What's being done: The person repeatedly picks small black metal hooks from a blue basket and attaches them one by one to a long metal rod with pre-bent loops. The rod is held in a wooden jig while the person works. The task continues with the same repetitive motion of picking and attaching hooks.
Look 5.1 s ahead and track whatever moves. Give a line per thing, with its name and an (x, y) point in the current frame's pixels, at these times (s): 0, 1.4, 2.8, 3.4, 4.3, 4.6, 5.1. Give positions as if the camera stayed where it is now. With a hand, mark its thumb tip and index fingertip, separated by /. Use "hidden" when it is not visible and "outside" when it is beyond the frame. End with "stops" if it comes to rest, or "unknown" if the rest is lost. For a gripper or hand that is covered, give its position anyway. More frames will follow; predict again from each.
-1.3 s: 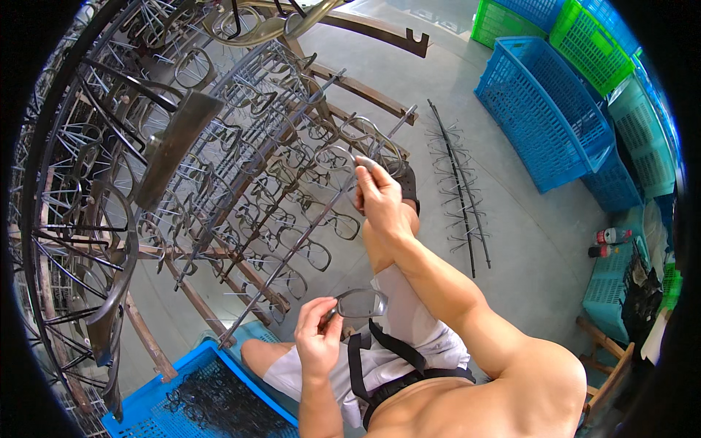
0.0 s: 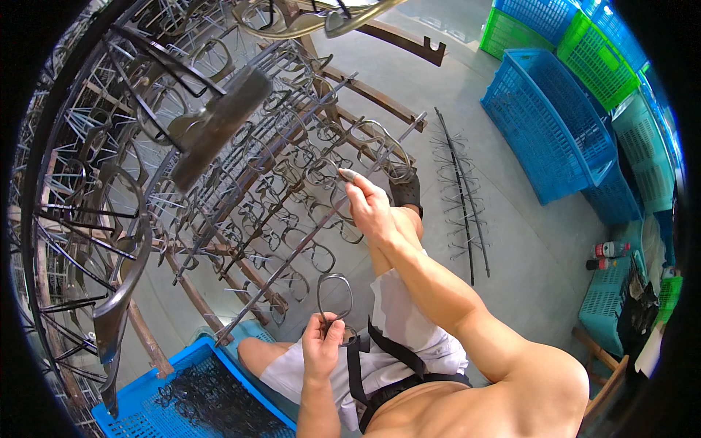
dark eyeglass frame: (332, 181) (350, 176) (351, 185) stops
dark eyeglass frame: (335, 310) (323, 311) (327, 311) (322, 206) (308, 203) (309, 205) (303, 211)
left hand: (341, 323)/(334, 320) (326, 328)/(326, 319) (329, 328)/(329, 325) (220, 369)/(220, 369) (249, 371)/(247, 373) (248, 371)/(246, 373) (253, 374)/(251, 376)
right hand: (349, 185)/(341, 174) (361, 177)/(358, 164) (366, 202)/(373, 177) (333, 210)/(335, 199) (319, 207)/(318, 202) (320, 210)/(317, 203) (316, 211)/(312, 206)

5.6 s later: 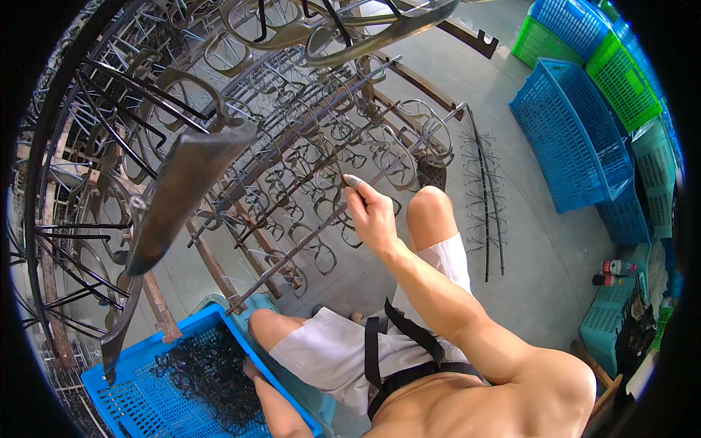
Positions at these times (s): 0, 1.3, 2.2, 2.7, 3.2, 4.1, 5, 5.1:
dark eyeglass frame: (337, 188) (380, 162) hidden hidden hidden hidden hidden hidden
dark eyeglass frame: hidden hidden hidden (232, 367) (217, 348) (329, 206) (327, 205) (322, 209)
bunch of dark eyeglass frames: hidden hidden (220, 375) (226, 390) (215, 390) (257, 366) (264, 353) (264, 357)
left hand: (258, 352)/(255, 354) (248, 355)/(235, 356) (215, 387)/(211, 387) (216, 401)/(212, 402) (237, 392)/(233, 382) (236, 372)/(235, 367) (270, 357)/(261, 349) (267, 358)/(259, 351)
right hand: (350, 191)/(349, 177) (392, 153)/(390, 153) (257, 366)/(243, 349) (243, 369)/(227, 348) (217, 331)/(214, 333) (338, 210)/(338, 196) (335, 203)/(327, 208) (332, 203)/(325, 211)

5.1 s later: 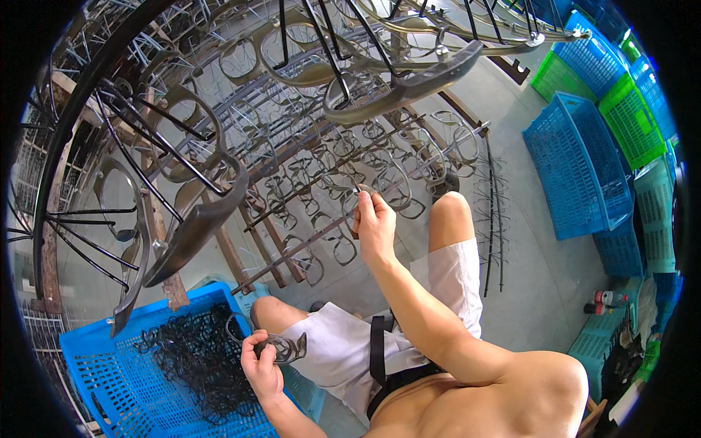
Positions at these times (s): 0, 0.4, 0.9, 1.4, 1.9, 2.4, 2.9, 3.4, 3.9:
dark eyeglass frame: (353, 197) (340, 202) (349, 198) (347, 218) stops
dark eyeglass frame: hidden (284, 327) (296, 319) (310, 335) (292, 285) (304, 235) (315, 227) (298, 235) (297, 235)
bunch of dark eyeglass frames: (268, 342) (234, 334) (236, 329) (244, 322) (264, 323) (248, 332) (239, 335) (241, 346) (237, 344)
left hand: (271, 344)/(263, 336) (257, 336)/(254, 332) (258, 333)/(260, 328) (273, 331)/(273, 321) (300, 330)/(297, 326) (261, 339)/(240, 326) (249, 341)/(233, 330) (243, 347)/(230, 334) (241, 348)/(219, 333)
right hand: (364, 192)/(355, 200) (347, 204)/(347, 193) (353, 200)/(353, 190) (327, 332)/(319, 321) (308, 299)/(306, 264) (322, 236)/(318, 225) (325, 224)/(323, 217) (304, 236)/(304, 222) (305, 237)/(304, 222)

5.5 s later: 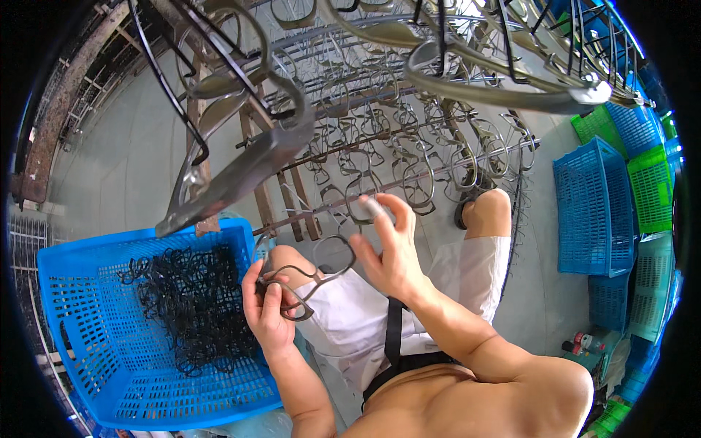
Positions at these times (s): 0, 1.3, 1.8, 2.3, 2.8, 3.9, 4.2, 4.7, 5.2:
metal pronged rod: (400, 182) (400, 182) (400, 182) (400, 182) (400, 182) (400, 182) (400, 182) (445, 180) (413, 91)
dark eyeglass frame: (318, 276) (317, 184) (312, 182) (297, 198) (295, 198) (357, 193) (357, 193) hidden hidden
bunch of dark eyeglass frames: (274, 291) (272, 205) (271, 205) (275, 212) (282, 213) (309, 222) (309, 222) hidden hidden
left hand: (272, 286)/(258, 262) (291, 215)/(286, 212) (287, 219)/(286, 215) (282, 218)/(286, 216) (280, 213)/(291, 213) (255, 263)/(245, 254) (240, 289)/(221, 283) (276, 240)/(268, 230) (203, 164)/(190, 147)
right hand: (359, 236)/(366, 201) (330, 201)/(332, 189) (326, 202)/(329, 186) (305, 213)/(310, 194) (302, 214)/(308, 192) (425, 281)/(420, 274) (541, 163)/(545, 146) (561, 144)/(563, 137) (567, 101)/(575, 88)

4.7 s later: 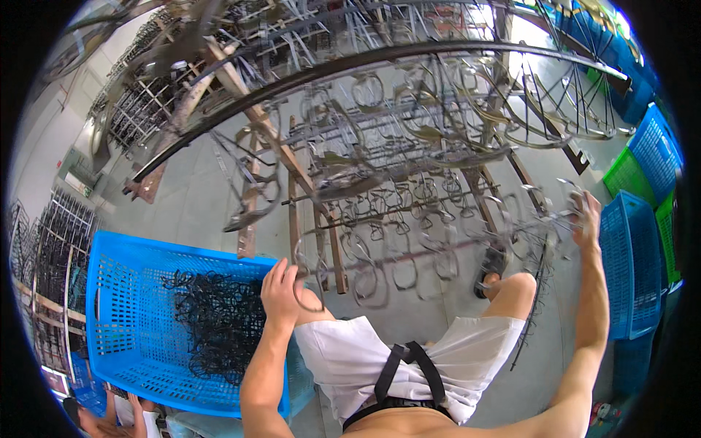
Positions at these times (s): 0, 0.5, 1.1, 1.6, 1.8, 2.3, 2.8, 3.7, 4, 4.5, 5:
metal pronged rod: (444, 247) (411, 170) (394, 154) (407, 147) stops
metal pronged rod: hidden (539, 298) (539, 298) (539, 298) (525, 288) (535, 286) (572, 270) (561, 355) (463, 270) (430, 242) (432, 241)
left hand: (299, 280)/(294, 270) (252, 211)/(244, 197) (248, 208)/(240, 200) (220, 201)/(219, 205) (196, 208)/(208, 225) (211, 211)/(218, 230) (318, 283)/(314, 280) (509, 261)/(516, 265) (331, 266)/(338, 265) (310, 279)/(314, 279) (248, 354)/(235, 366)
right hand: (571, 206)/(572, 198) (569, 160)/(577, 144) (540, 135)/(544, 124) (576, 287)/(582, 289) (508, 354)/(511, 363) (522, 348)/(517, 357) (550, 337)/(542, 347) unknown

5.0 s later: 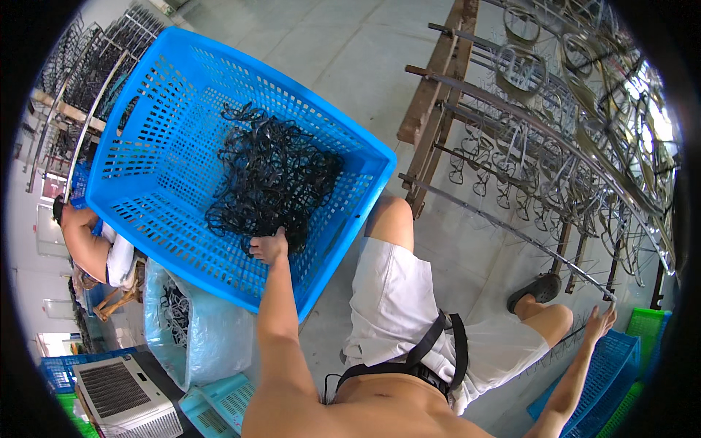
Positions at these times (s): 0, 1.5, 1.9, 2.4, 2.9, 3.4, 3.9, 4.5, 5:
dark eyeglass frame: hidden (605, 319) (600, 281) (601, 277) (602, 275) (601, 276) (605, 282) stops
dark eyeglass frame: hidden (453, 303) (449, 299) (484, 295) (502, 295) (520, 301) (545, 307) (588, 272) (587, 271)
left hand: (279, 230)/(257, 237) (459, 272)/(468, 281) (468, 257)/(462, 273) (477, 302)/(485, 283) (492, 303)/(496, 288) (510, 309)/(516, 298) (509, 267)/(507, 256) (314, 192)/(300, 189) (319, 176)/(306, 172)
right hand: (599, 307)/(614, 299) (603, 330)/(601, 324) (609, 292)/(609, 287) (607, 288)/(608, 281) (606, 287)/(607, 280) (607, 286)/(607, 281) (555, 318)/(556, 309) (592, 281)/(594, 274) (593, 281)/(595, 274)

